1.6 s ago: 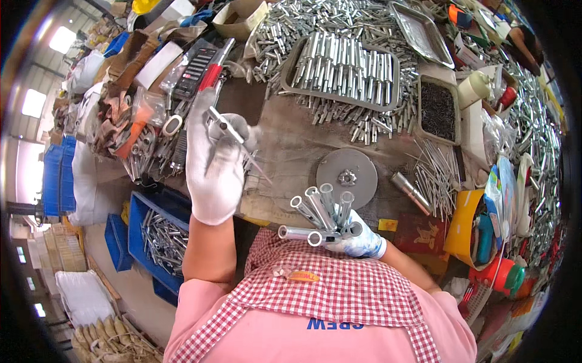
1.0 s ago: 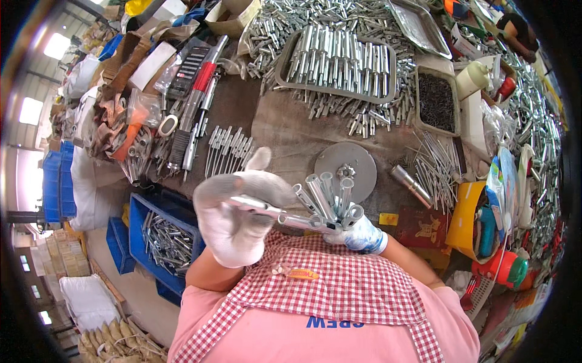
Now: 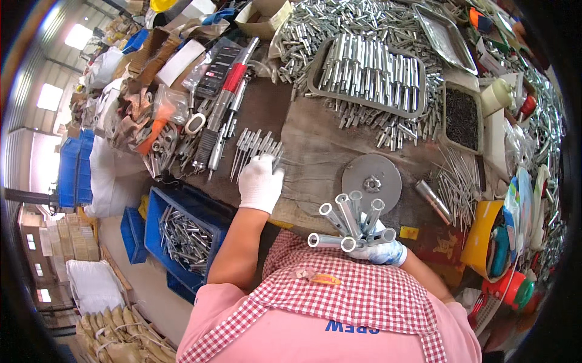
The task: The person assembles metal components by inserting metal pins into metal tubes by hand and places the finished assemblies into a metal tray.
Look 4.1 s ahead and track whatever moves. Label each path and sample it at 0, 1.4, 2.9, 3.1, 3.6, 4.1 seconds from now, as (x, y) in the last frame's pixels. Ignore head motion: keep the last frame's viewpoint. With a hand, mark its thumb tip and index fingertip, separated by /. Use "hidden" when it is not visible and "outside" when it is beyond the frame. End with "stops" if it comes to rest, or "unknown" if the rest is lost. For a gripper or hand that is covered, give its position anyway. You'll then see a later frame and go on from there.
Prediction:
bundle of metal tubes: (350, 225) (332, 236) (332, 253) (332, 253) (332, 254) (340, 254)
metal pin with thick head: (276, 162) (336, 190) (354, 216) (355, 219) hidden hidden
left hand: (278, 169)/(270, 160) (330, 200)/(311, 146) (358, 230)/(358, 201) (356, 232)/(356, 203) (352, 226)/(359, 206) (349, 235)/(359, 211)
right hand: (348, 254)/(339, 226) (340, 256)/(333, 235) (338, 261)/(331, 238) (339, 261)/(331, 238) (340, 264)/(330, 238) (344, 264)/(325, 236)

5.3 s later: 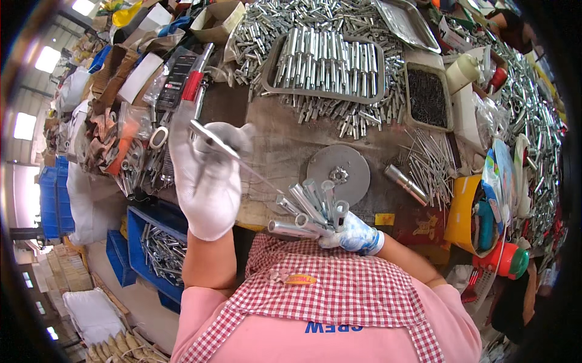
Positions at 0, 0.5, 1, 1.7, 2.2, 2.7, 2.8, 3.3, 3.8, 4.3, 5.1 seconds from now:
bundle of metal tubes: (311, 212) (314, 221) (318, 219) (318, 222) (323, 228) (346, 198) (361, 203) (396, 223) hidden hidden (351, 23)
metal pin with thick head: (233, 154) (309, 197) (329, 210) hidden hidden hidden hidden hidden hidden hidden hidden
left hand: (218, 156)/(187, 102) (312, 211)/(296, 153) (335, 226)/(339, 195) (327, 230)/(334, 196) (325, 227)/(335, 217) (322, 286)/(290, 160) (348, 285)/(317, 167) (406, 247)/(415, 193) (401, 249)/(414, 237) (408, 239)/(411, 227) (354, 25)/(344, 25)
right hand: (321, 244)/(304, 216) (320, 245)/(300, 218) (317, 246)/(297, 218) (318, 245)/(296, 216) (318, 250)/(296, 221) (324, 223)/(325, 188) (342, 227)/(348, 180) (391, 216)/(393, 189) (384, 215)/(383, 190) (394, 209)/(396, 190) (375, 209)/(382, 187)

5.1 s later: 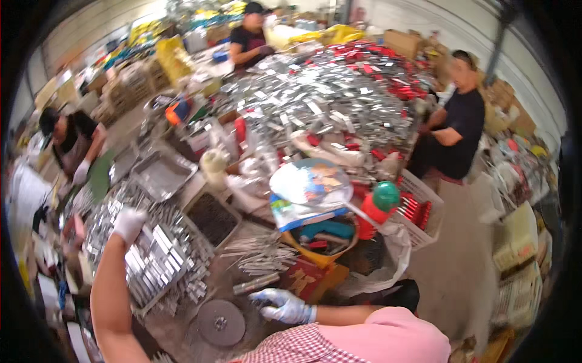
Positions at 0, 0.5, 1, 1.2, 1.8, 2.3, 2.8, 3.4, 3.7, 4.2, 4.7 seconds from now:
bundle of metal tubes: (138, 225) (158, 235) (164, 236) (161, 235) (160, 237) (162, 237) (161, 235) hidden hidden hidden hidden
metal tray of stacked assemblies: (153, 263) (153, 263) (153, 263) (153, 263) (153, 263) (153, 263) (153, 263) (168, 251) (161, 257) (164, 254) (139, 255)
left hand: (143, 221)/(139, 226) (157, 221)/(157, 224) (162, 217)/(158, 222) (160, 214)/(153, 222) (156, 215)/(149, 227) (161, 217)/(154, 226) (149, 212)/(149, 219) (130, 261)/(132, 264) (136, 271)/(143, 273) (131, 273)/(137, 277) (112, 279)/(116, 283)
right hand: (262, 311)/(251, 297) (277, 304)/(264, 293) (277, 303)/(264, 293) (275, 301)/(264, 292) (273, 301)/(264, 290) (277, 297)/(266, 288) (277, 294)/(266, 285) (227, 268)/(216, 255) (186, 230)/(188, 229) (202, 223)/(206, 220) (164, 216)/(162, 217)

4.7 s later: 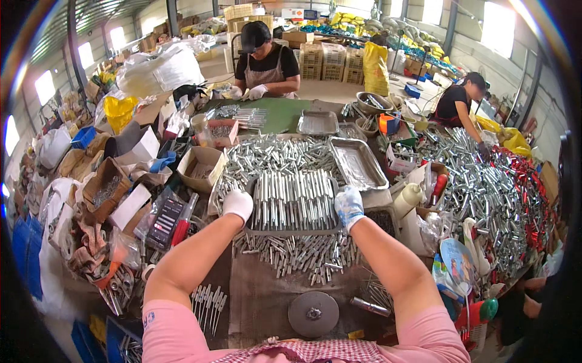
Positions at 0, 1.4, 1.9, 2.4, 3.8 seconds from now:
metal tray of stacked assemblies: (293, 201) (312, 149) stops
empty metal tray: (358, 164) (358, 164) (376, 160) (380, 147) (314, 225)
left hand: (244, 193)/(242, 198) (276, 132)/(273, 134) (269, 122)/(264, 123) (248, 147)/(248, 143) outside
right hand: (337, 191)/(333, 190) (345, 161)/(346, 163) (395, 164)/(402, 163) (407, 151)/(405, 150) (288, 331)/(268, 325)

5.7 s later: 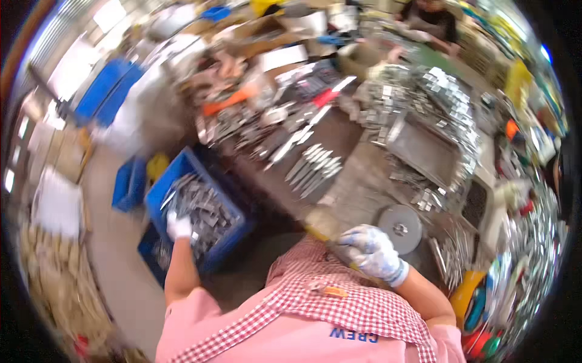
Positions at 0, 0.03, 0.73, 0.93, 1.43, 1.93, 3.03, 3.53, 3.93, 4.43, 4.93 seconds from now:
bundle of metal tubes: (175, 209) (172, 209) (288, 201) (359, 219) (391, 251) (383, 256) (425, 271) (398, 276) (378, 279) (372, 251) (369, 254)
left hand: (187, 216)/(181, 212) (184, 215)/(178, 210) (271, 162)/(274, 167) (356, 182)/(360, 188) (406, 226)/(410, 217) (389, 232)/(392, 227) (428, 280)/(439, 268) (410, 297)/(425, 290) (414, 252)/(419, 244) (210, 216)/(207, 218) (217, 226)/(217, 220)
right hand: (345, 251)/(340, 245) (348, 249)/(343, 243) (317, 240)/(329, 199) (352, 237)/(374, 208) (397, 243)/(394, 233) (394, 250)/(391, 241) (412, 266)/(421, 247) (392, 274)/(406, 258) (374, 264)/(385, 244) (363, 277)/(354, 252) (365, 278)/(354, 253)

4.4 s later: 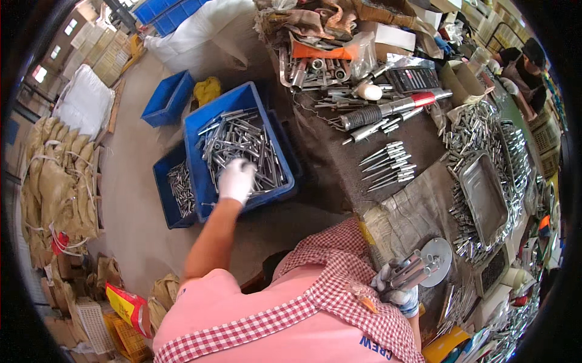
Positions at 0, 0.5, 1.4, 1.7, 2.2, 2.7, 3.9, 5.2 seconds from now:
bundle of metal tubes: (408, 273) (404, 275) (405, 269) (392, 266) (394, 246) (404, 250) (425, 289) (436, 270)
left hand: (253, 165)/(247, 165) (251, 175)/(253, 168) (260, 157)/(255, 154) (235, 140)/(239, 133) (280, 139)/(283, 137) (346, 209)/(360, 205) (412, 312)/(454, 282) (425, 291)/(454, 268)
right hand: (392, 296)/(390, 265) (393, 297)/(388, 266) (396, 289)/(393, 258) (375, 277)/(373, 258) (374, 259)/(375, 246) (379, 264)/(391, 241) (407, 288)/(434, 283) (412, 277)/(437, 268)

